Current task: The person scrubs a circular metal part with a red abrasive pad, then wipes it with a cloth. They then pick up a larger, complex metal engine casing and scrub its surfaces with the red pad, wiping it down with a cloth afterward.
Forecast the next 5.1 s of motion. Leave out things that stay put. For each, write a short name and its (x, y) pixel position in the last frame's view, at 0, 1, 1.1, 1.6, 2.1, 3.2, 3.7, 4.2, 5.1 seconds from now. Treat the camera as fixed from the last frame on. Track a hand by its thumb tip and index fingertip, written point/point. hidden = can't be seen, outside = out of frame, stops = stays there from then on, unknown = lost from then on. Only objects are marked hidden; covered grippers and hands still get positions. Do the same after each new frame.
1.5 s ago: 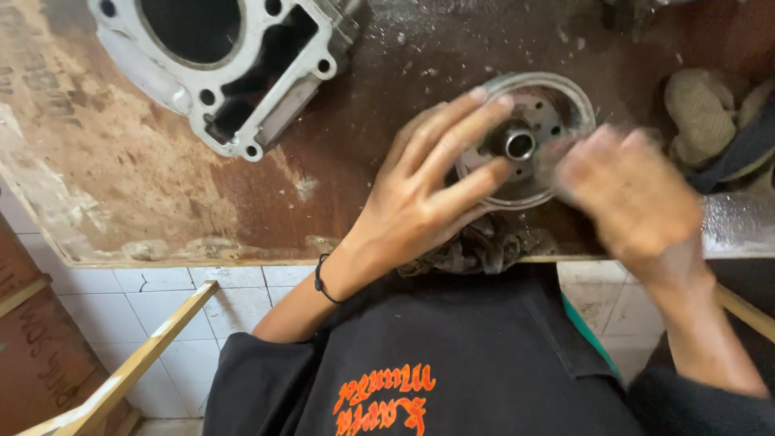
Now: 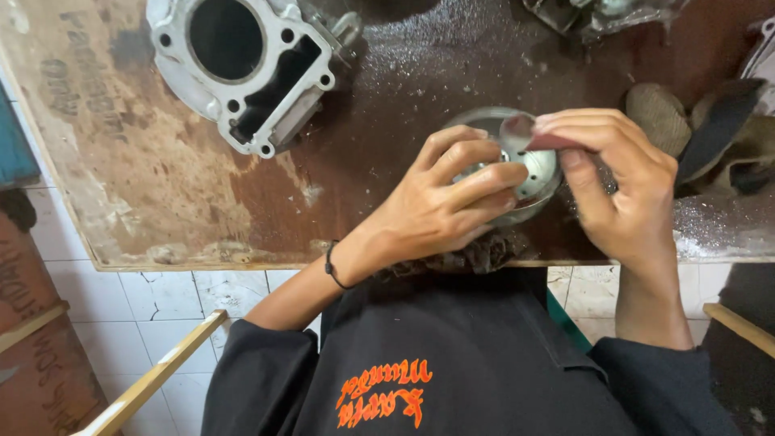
round metal flywheel: (499, 165) (469, 155) (469, 153) (463, 156) (471, 160) (456, 121) (460, 119) (472, 122) (491, 116)
red abrasive pad: (535, 134) (511, 201) (512, 194) (505, 187) (498, 213) (491, 193) (496, 192) (504, 145) (502, 161)
left hand: (507, 210)/(501, 194) (462, 208)/(457, 200) (462, 207)/(457, 200) (432, 191)/(435, 186) (430, 212)/(417, 190) (466, 188)/(452, 170) (455, 135)/(486, 58) (464, 120)/(481, 54) (483, 164)/(490, 46)
right hand: (566, 141)/(554, 129) (510, 210)/(511, 205) (513, 207)/(511, 198) (517, 200)/(506, 188) (510, 219)/(500, 210) (500, 197)/(498, 188) (507, 200)/(506, 190) (530, 157)/(516, 140) (520, 171)/(515, 154)

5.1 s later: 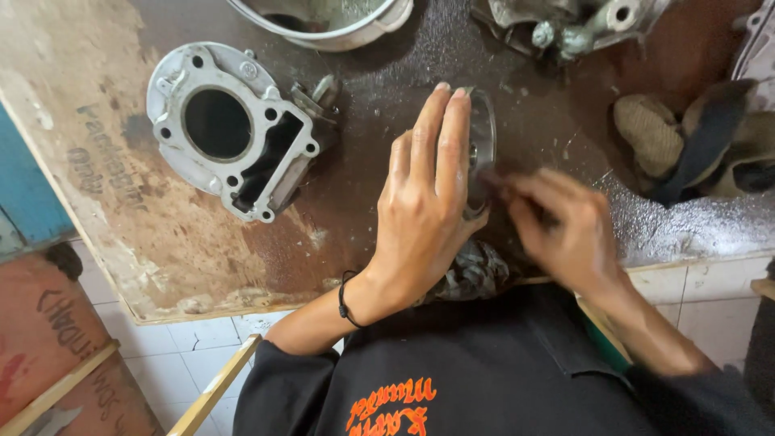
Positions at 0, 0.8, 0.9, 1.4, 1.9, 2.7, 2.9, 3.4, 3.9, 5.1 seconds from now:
red abrasive pad: (496, 182) (494, 161) (498, 191) (500, 163) (496, 198) (505, 204) (498, 201) (506, 148) (507, 124) hidden
left hand: (473, 196)/(454, 96) (462, 188)/(450, 103) (458, 178)/(450, 103) (465, 201)/(454, 109) (457, 178)/(456, 107) (451, 174)/(447, 118) (450, 175)/(457, 110) (465, 206)/(470, 77) (440, 190)/(469, 73) (430, 175)/(491, 100)
right hand: (516, 189)/(508, 173) (513, 191)/(506, 174) (516, 202)/(509, 187) (513, 192)/(507, 173) (514, 211)/(515, 193) (504, 219)/(512, 217) (519, 210)/(516, 200) (534, 171)/(513, 159) (526, 143)/(498, 131) (503, 207)/(493, 183)

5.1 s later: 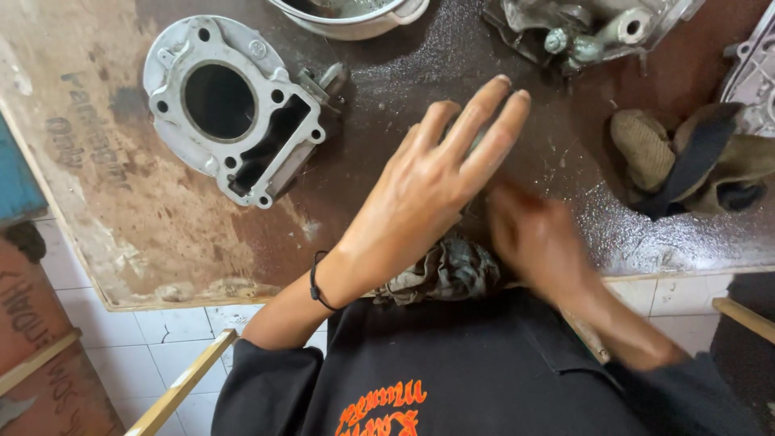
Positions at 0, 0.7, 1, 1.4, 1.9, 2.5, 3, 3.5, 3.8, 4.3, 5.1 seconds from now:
round metal flywheel: (472, 148) (478, 144) (483, 144) (493, 140) (480, 152) (486, 143) (491, 142) (495, 141) (506, 142) (507, 152) (498, 152)
red abrasive pad: hidden (484, 205) (490, 189) (500, 164) (511, 136) (504, 158) (532, 93) (510, 157) hidden hidden hidden
left hand: (441, 168)/(514, 95) (451, 169)/(517, 102) (466, 170)/(522, 104) (454, 165)/(530, 107) (470, 198)/(526, 80) (470, 209)/(523, 62) (472, 207)/(526, 56) (469, 208)/(539, 60) (472, 201)/(544, 52) (466, 200)/(551, 64) (457, 200)/(551, 71)
right hand: (504, 208)/(496, 183) (489, 208)/(479, 186) (489, 209)/(484, 198) (500, 181)/(503, 167) (528, 153)/(516, 141) (534, 172)/(519, 156) (539, 135)/(521, 121) (540, 166)/(524, 160) (547, 149)/(533, 130) (542, 163)/(538, 141) (538, 168)/(534, 151)

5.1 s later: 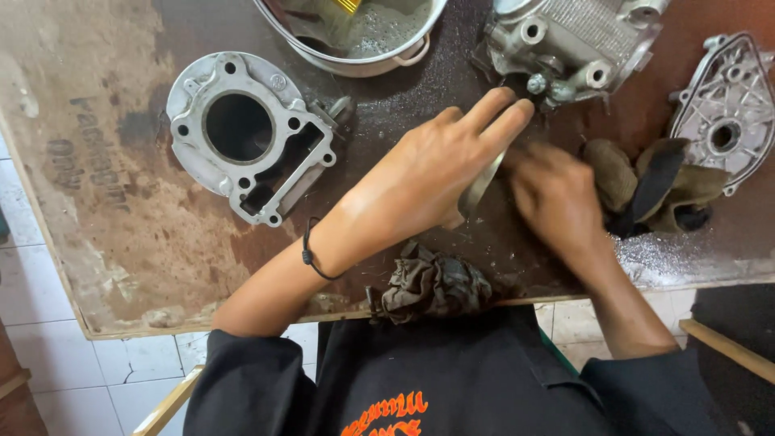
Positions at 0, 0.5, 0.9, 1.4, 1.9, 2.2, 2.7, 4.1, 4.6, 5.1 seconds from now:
round metal flywheel: (481, 167) (484, 172) (478, 171) (486, 166) (487, 169) (487, 169) (483, 167) (480, 162) (482, 180) (466, 173)
red abrasive pad: hidden (489, 223) (483, 241) (496, 219) (511, 193) hidden hidden (501, 166) (515, 207) (462, 220)
left hand: (445, 212)/(523, 100) (440, 190)/(523, 100) (440, 182)/(526, 95) (449, 212)/(526, 95) (446, 210)/(526, 100) (446, 206)/(528, 98) (448, 209)/(525, 99) (456, 216)/(521, 95) (439, 214)/(514, 115) (435, 201)/(482, 112)
right hand: (513, 186)/(508, 172) (488, 209)/(482, 203) (485, 218)/(477, 207) (520, 147)/(526, 145) (511, 156)/(503, 153) (511, 178)/(513, 162) (516, 144)/(516, 141) (511, 180)/(499, 162) (525, 215)/(500, 192) (481, 238)/(458, 215)

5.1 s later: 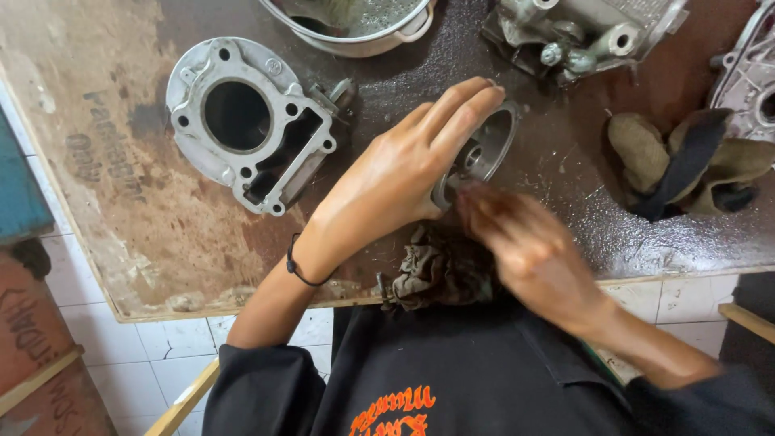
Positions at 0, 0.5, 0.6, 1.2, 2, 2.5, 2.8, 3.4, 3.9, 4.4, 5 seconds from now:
round metal flywheel: (477, 154) (479, 161) (484, 171) (473, 172) (468, 162) (457, 161) (456, 161) (452, 164) (459, 167) (454, 161) (453, 157)
red abrasive pad: (475, 203) (452, 206) (452, 208) (572, 164) (509, 146) (501, 130) (456, 193) (506, 170) (492, 184) (485, 173) (493, 147)
left hand: (445, 184)/(495, 85) (452, 219)/(484, 104) (453, 220)/(484, 113) (451, 218)/(457, 207) (479, 161)/(452, 117) (465, 219)/(408, 131) (445, 222)/(393, 131) (459, 221)/(417, 137) (461, 223)/(431, 131) (467, 191)/(431, 105) (478, 183)/(432, 100)
right hand: (496, 223)/(470, 198) (484, 233)/(460, 200) (479, 239)/(458, 204) (607, 191)/(586, 152) (520, 189)/(508, 148) (492, 176)/(494, 127) (487, 219)/(450, 201) (522, 193)/(501, 171) (495, 211)/(480, 191) (487, 191)/(481, 181) (493, 164)/(494, 159)

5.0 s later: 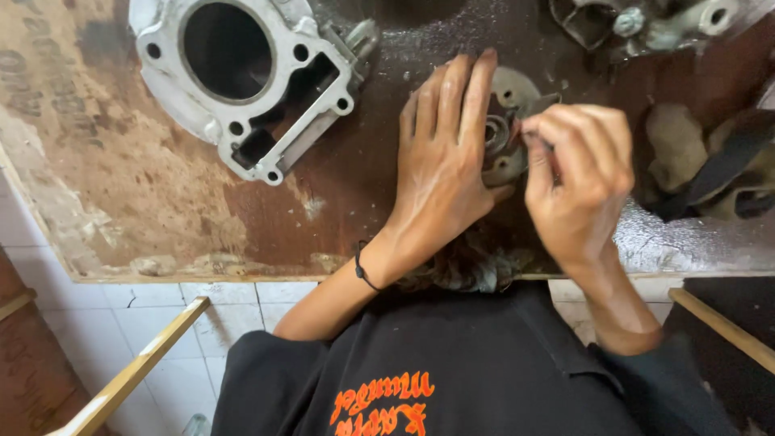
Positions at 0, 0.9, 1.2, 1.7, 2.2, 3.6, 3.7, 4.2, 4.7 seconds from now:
red abrasive pad: (530, 121) (542, 155) (544, 132) (544, 138) (543, 122) (525, 152) (525, 132) (531, 150) (528, 114)
right hand: (526, 141)/(530, 136) (546, 158)/(543, 149) (544, 135)/(557, 130) (535, 142)/(542, 135) (533, 141)/(542, 128) (528, 157)/(529, 143) (532, 146)/(531, 136) (529, 159)/(533, 146) (531, 147)/(533, 136)

